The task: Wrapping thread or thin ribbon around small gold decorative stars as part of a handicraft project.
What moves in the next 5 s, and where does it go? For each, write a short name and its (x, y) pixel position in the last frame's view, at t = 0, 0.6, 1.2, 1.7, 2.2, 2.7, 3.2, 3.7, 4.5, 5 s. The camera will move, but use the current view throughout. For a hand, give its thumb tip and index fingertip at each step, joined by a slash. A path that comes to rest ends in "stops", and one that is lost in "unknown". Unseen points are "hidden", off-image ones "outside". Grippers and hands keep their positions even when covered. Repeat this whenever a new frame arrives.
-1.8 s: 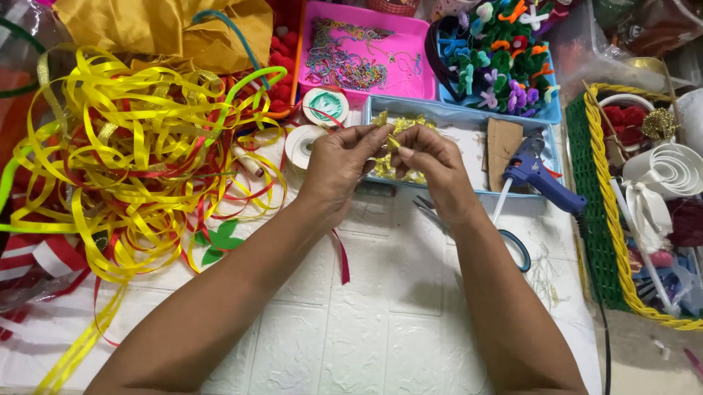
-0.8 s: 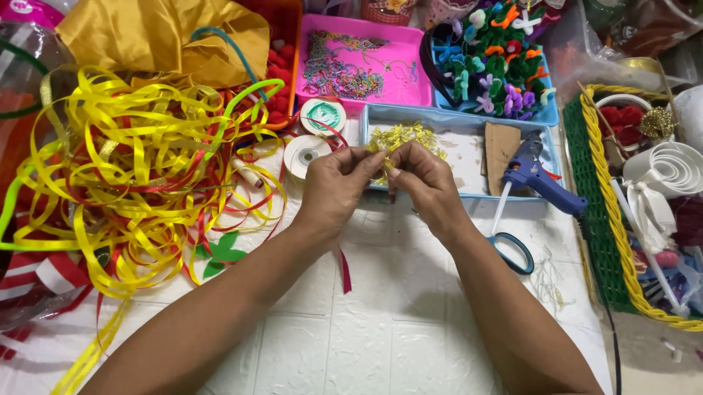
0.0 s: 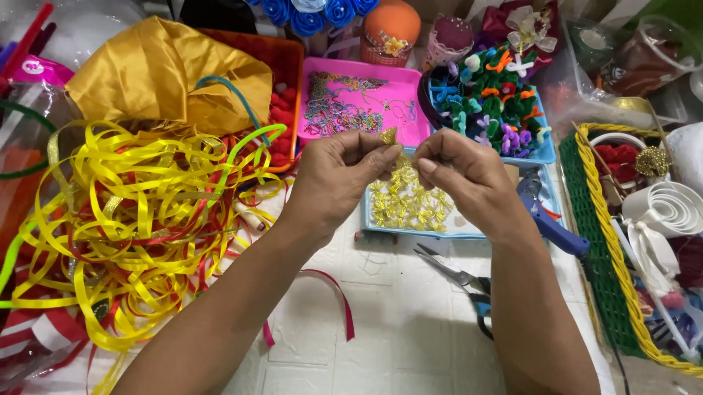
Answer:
small gold ribbon ornament with thread: (390, 138) (389, 141) (400, 155) (410, 171) (406, 179) (401, 174) (407, 171) (401, 166) (410, 170) (402, 168)
left hand: (401, 146)/(398, 151) (400, 149)/(396, 150) (401, 165)/(400, 166) (406, 186)/(409, 187) (407, 199)/(406, 204) (408, 198)/(403, 202) (408, 184)/(407, 185) (404, 176)/(406, 178) (402, 181)/(408, 186) (397, 178)/(401, 184)
right hand: (423, 161)/(412, 166) (419, 164)/(412, 163) (415, 167)/(417, 178) (423, 173)/(429, 191) (418, 174)/(416, 189) (416, 171)/(408, 164) (427, 166)/(427, 175) (411, 180)/(406, 161) (425, 177)/(424, 191) (407, 175)/(409, 177)

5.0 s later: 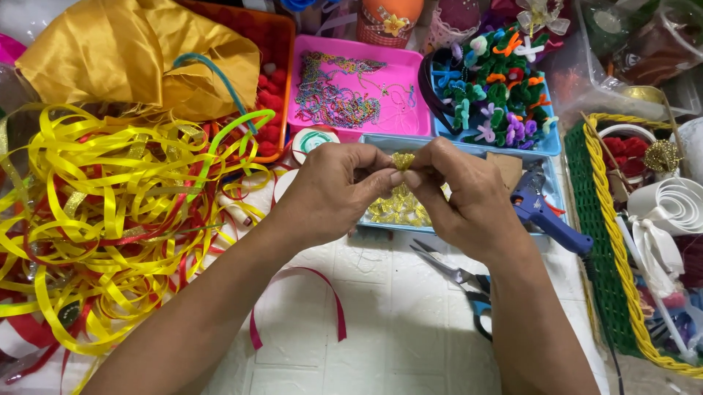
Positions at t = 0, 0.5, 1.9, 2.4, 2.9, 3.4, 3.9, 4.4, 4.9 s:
small gold ribbon ornament with thread: (402, 162) (408, 157) (419, 154) (418, 156) (415, 156) (415, 157) (417, 154) (417, 158) (418, 161)
left hand: (397, 174)/(401, 179) (399, 171)/(408, 175) (396, 176)/(407, 180) (394, 169)/(400, 169) (394, 169)/(397, 169) (393, 165)/(397, 167) (388, 149)/(393, 164) (399, 153)/(402, 161) (406, 162)/(407, 165)
right hand: (408, 171)/(409, 173) (418, 157)/(414, 169) (424, 160)/(413, 169) (418, 160)/(412, 173) (415, 162)/(412, 174) (416, 165)/(408, 178) (416, 160)/(404, 175) (408, 174)/(398, 180) (412, 179)/(398, 187)

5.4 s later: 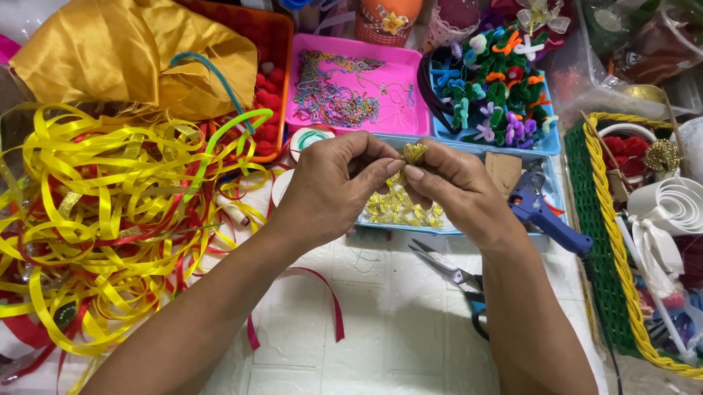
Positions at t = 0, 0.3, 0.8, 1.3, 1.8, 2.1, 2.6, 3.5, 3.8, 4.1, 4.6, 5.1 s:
small gold ribbon ornament with thread: (414, 154) (410, 157) (413, 158) (415, 148) (397, 150) (374, 165) (358, 188) (357, 206) (360, 209) (350, 208) (351, 208) (362, 218)
left hand: (394, 163)/(399, 164) (393, 159)/(399, 156) (398, 158)/(404, 148) (401, 161)/(406, 162) (396, 157)/(390, 160) (370, 170)/(370, 162) (351, 197)/(353, 186) (350, 207)/(356, 202) (356, 210)/(359, 204) (344, 201)/(348, 197) (348, 203)/(351, 204) (365, 213)/(367, 210)
right hand: (413, 167)/(393, 178) (411, 171)/(396, 183) (413, 165)/(395, 179) (421, 156)/(409, 169) (401, 164)/(389, 180) (377, 183)/(365, 192) (364, 199)/(360, 199) (375, 192)/(371, 199) (373, 194)/(370, 205) (361, 205)/(360, 216) (380, 193)/(367, 199) (370, 201)/(367, 207)

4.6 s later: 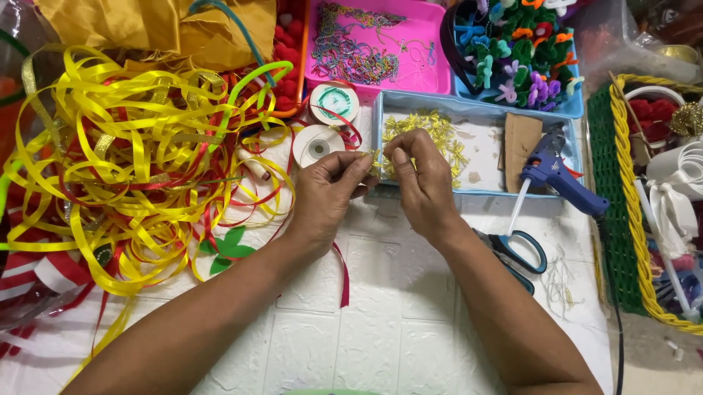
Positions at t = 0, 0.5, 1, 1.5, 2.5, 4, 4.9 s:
small gold ribbon ornament with thread: (373, 161) (384, 171) (373, 165) (377, 162) (371, 160) (372, 165) (384, 178)
left hand: (370, 156)/(371, 159) (387, 166)/(388, 165) (368, 153)/(372, 156) (369, 155)/(372, 156) (370, 153)/(370, 161) (374, 167)/(375, 166) (382, 169)/(383, 179)
right hand: (404, 145)/(390, 152) (393, 153)/(390, 160) (405, 149)/(388, 156) (380, 166)/(385, 173) (386, 165)/(383, 168) (388, 165)/(386, 171) (397, 175)/(394, 178)

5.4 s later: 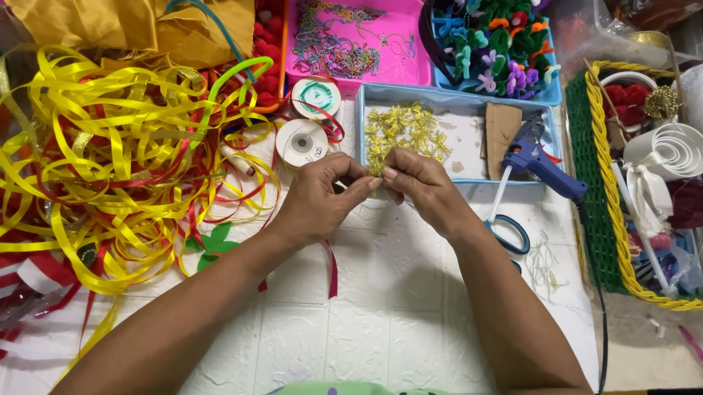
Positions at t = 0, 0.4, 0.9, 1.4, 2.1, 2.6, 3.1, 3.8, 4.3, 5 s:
left hand: (375, 181)/(369, 185) (367, 183)/(362, 188) (368, 175)/(365, 182) (372, 179)/(368, 181) (372, 174)/(370, 176) (366, 165)/(365, 167) (369, 168)/(368, 169) (368, 168)/(368, 164) (369, 173)/(368, 168) (361, 169)/(361, 166)
right hand: (387, 168)/(383, 186) (395, 153)/(382, 156) (393, 156)/(392, 165) (388, 157)/(390, 166) (387, 162)/(384, 174) (383, 163)/(379, 173) (377, 172)/(373, 172) (379, 176)/(377, 186) (377, 168)/(375, 188) (380, 170)/(372, 178)

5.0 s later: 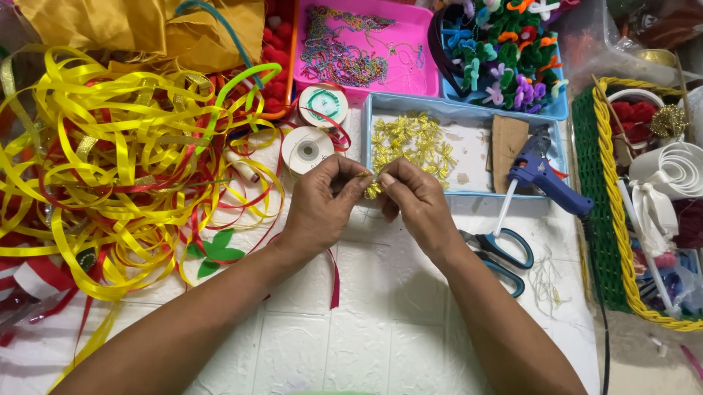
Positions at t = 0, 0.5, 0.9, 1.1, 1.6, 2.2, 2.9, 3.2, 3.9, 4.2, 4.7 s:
small gold ribbon ornament with thread: (372, 189) (379, 180) (375, 174) (382, 172) (380, 173) (380, 173) (377, 178) (377, 185) stops
left hand: (366, 177)/(366, 174) (360, 164)/(361, 156) (369, 184)/(370, 165) (373, 191)/(376, 168) (371, 173)/(373, 165) (363, 172)/(367, 165) (365, 180)/(372, 170) (364, 183)/(374, 175) (368, 183)/(375, 178) (370, 181)/(382, 166) (367, 180)/(379, 169)
right hand: (385, 179)/(376, 187) (391, 176)/(386, 179) (382, 175)/(378, 180) (384, 176)/(378, 185) (383, 178)/(380, 190) (386, 177)/(384, 189) (380, 181)/(379, 191) (383, 183)/(380, 195) (380, 188)/(377, 195) stops

